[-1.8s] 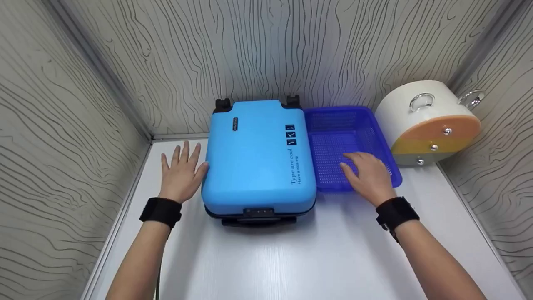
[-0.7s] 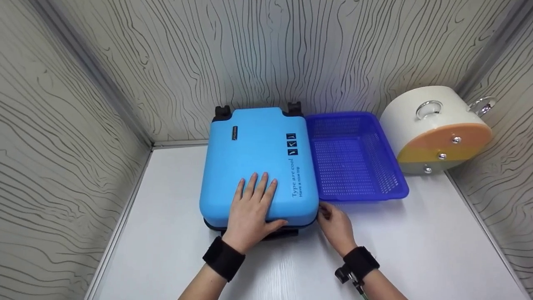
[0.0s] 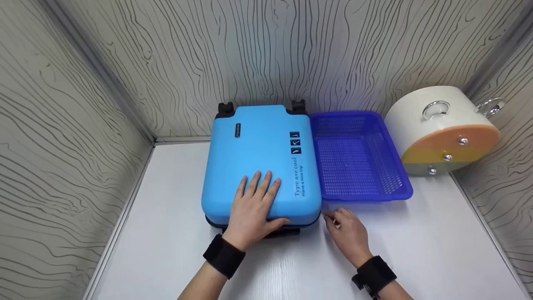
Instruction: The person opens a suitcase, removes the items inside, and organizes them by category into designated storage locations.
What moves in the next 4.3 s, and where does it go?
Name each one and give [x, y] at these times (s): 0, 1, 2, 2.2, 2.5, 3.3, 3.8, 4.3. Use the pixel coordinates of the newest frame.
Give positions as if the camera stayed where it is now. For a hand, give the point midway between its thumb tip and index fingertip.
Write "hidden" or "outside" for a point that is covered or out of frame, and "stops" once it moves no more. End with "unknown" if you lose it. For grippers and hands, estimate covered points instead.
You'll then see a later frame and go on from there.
right hand: [330, 223] [320, 235] [299, 250] [285, 251] [283, 254] [290, 212] stops

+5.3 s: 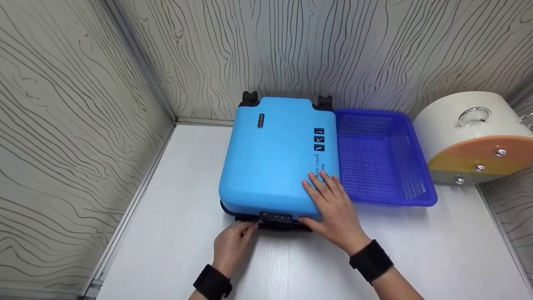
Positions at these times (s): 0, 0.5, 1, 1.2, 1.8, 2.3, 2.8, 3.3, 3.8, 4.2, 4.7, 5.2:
light blue hard-shell suitcase: [281, 160] [280, 160] [281, 160] [281, 160] [281, 160] [280, 161] [280, 161] [281, 161] [273, 166] [264, 168] [262, 163] [264, 163]
left hand: [263, 233] [245, 230] [227, 222] [224, 216] [226, 189] [220, 179] [241, 166] [239, 168] [231, 180] [224, 188] [235, 188] [221, 169]

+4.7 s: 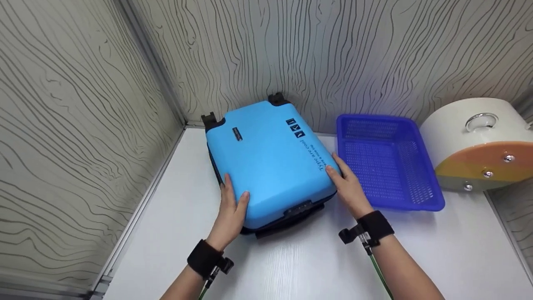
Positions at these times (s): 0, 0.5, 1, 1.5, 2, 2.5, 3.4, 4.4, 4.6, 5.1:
light blue hard-shell suitcase: [270, 165] [271, 165] [273, 164] [273, 164] [272, 158] [273, 155] [278, 148] stops
left hand: [243, 189] [230, 170] [233, 151] [236, 156] [243, 170] [255, 172] unknown
right hand: [338, 167] [311, 179] [268, 214] [275, 212] [301, 198] [316, 188] [330, 174] [328, 180] [326, 181] [311, 180]

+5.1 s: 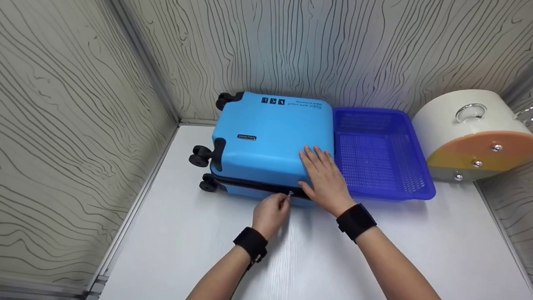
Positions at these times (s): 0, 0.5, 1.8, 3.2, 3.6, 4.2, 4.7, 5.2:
left hand: [296, 206] [291, 204] [240, 197] [192, 169] [250, 148] [251, 158] [254, 167] [263, 171]

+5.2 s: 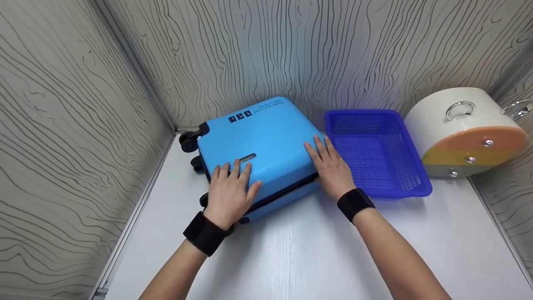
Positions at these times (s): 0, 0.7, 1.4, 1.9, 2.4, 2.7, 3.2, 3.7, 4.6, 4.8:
light blue hard-shell suitcase: [260, 157] [258, 156] [258, 155] [264, 151] [270, 148] stops
left hand: [261, 180] [246, 163] [212, 153] [234, 164] [253, 179] [281, 209] [316, 214] [316, 211] [306, 211] [304, 212]
right hand: [318, 167] [319, 160] [286, 186] [310, 158] [313, 151] [306, 157] [305, 158] [295, 161] unknown

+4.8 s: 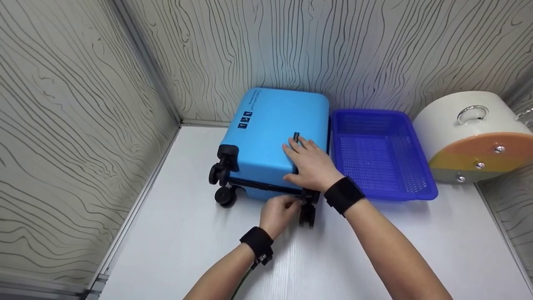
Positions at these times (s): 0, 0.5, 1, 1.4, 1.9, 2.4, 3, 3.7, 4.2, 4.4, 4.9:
left hand: [307, 210] [301, 212] [283, 208] [284, 207] [274, 203] [249, 198] [224, 192] [228, 171] [228, 143] [264, 164] [281, 186]

